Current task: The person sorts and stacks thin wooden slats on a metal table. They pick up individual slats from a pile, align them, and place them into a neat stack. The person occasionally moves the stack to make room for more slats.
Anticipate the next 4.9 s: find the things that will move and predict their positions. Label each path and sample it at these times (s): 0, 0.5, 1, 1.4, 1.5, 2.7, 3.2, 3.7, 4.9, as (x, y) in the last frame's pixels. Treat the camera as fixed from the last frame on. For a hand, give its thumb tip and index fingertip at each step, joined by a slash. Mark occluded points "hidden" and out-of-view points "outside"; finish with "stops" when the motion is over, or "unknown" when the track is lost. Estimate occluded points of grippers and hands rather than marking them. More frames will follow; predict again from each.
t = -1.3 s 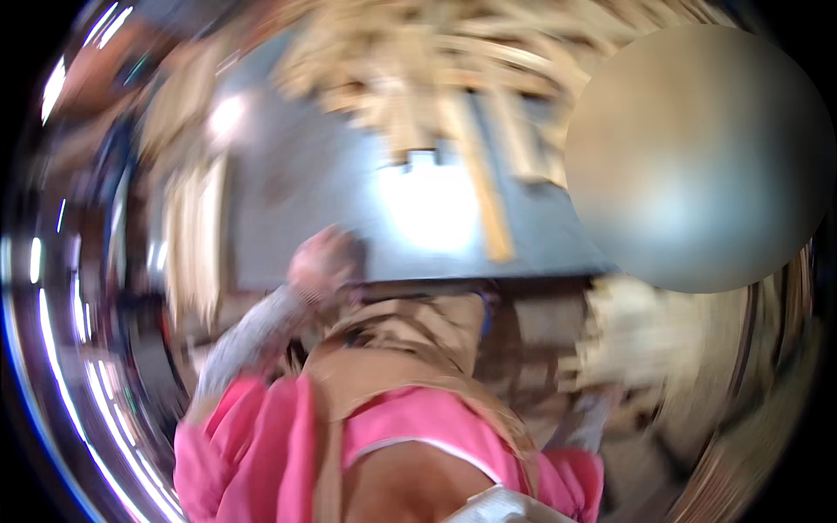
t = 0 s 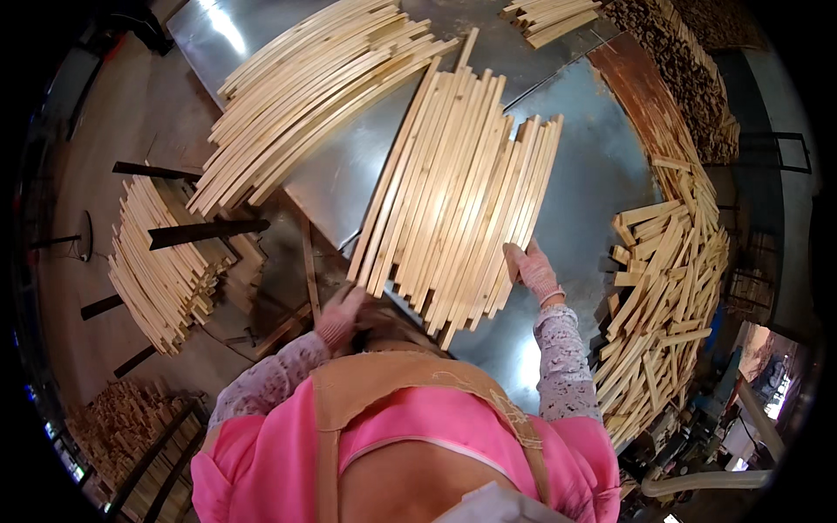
bundle of aligned wooden slats: (451, 203) (489, 201) (580, 141) (578, 110) (544, 132) (419, 171) (431, 187) (449, 174) (436, 179)
flat wooden slat: hidden hidden hidden hidden hidden hidden (438, 114) (595, 235) (572, 441)
left hand: (356, 290)/(354, 282) (430, 171)/(408, 147) (529, 67)/(514, 20) (488, 92)/(492, 37) (447, 118)/(458, 70) (383, 201)/(371, 158) (383, 178)/(370, 157) (494, 217)/(487, 203) (675, 353)/(679, 340)
right hand: (509, 250)/(515, 245) (526, 196)/(545, 189) (655, 162)/(679, 148) (603, 195)/(634, 186) (578, 219)/(610, 204) (503, 139)/(516, 123) (498, 117)/(500, 107) (575, 253)/(568, 255) (531, 445)/(535, 452)

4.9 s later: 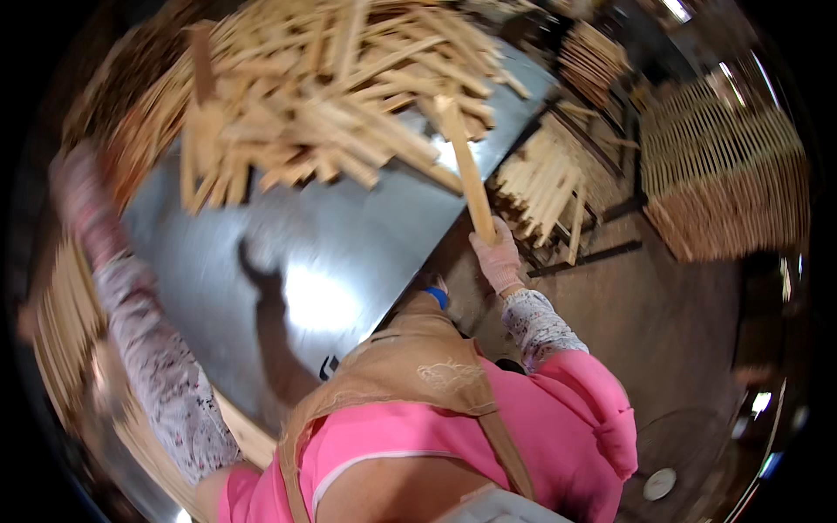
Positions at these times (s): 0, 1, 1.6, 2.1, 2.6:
pale wooden slat: hidden (350, 134) (317, 142) (306, 188) (255, 255)
pair of wooden slats: (399, 141) (399, 141) (373, 125) (331, 161) (268, 236)
left hand: (197, 179)/(200, 160) (402, 193)/(376, 189) (343, 208)/(309, 196) (383, 281)/(341, 252) (324, 325)/(303, 312)
right hand: (473, 236)/(489, 220) (517, 209)/(516, 205) (415, 165)/(411, 135) (353, 193)/(344, 192) (332, 313)/(317, 308)

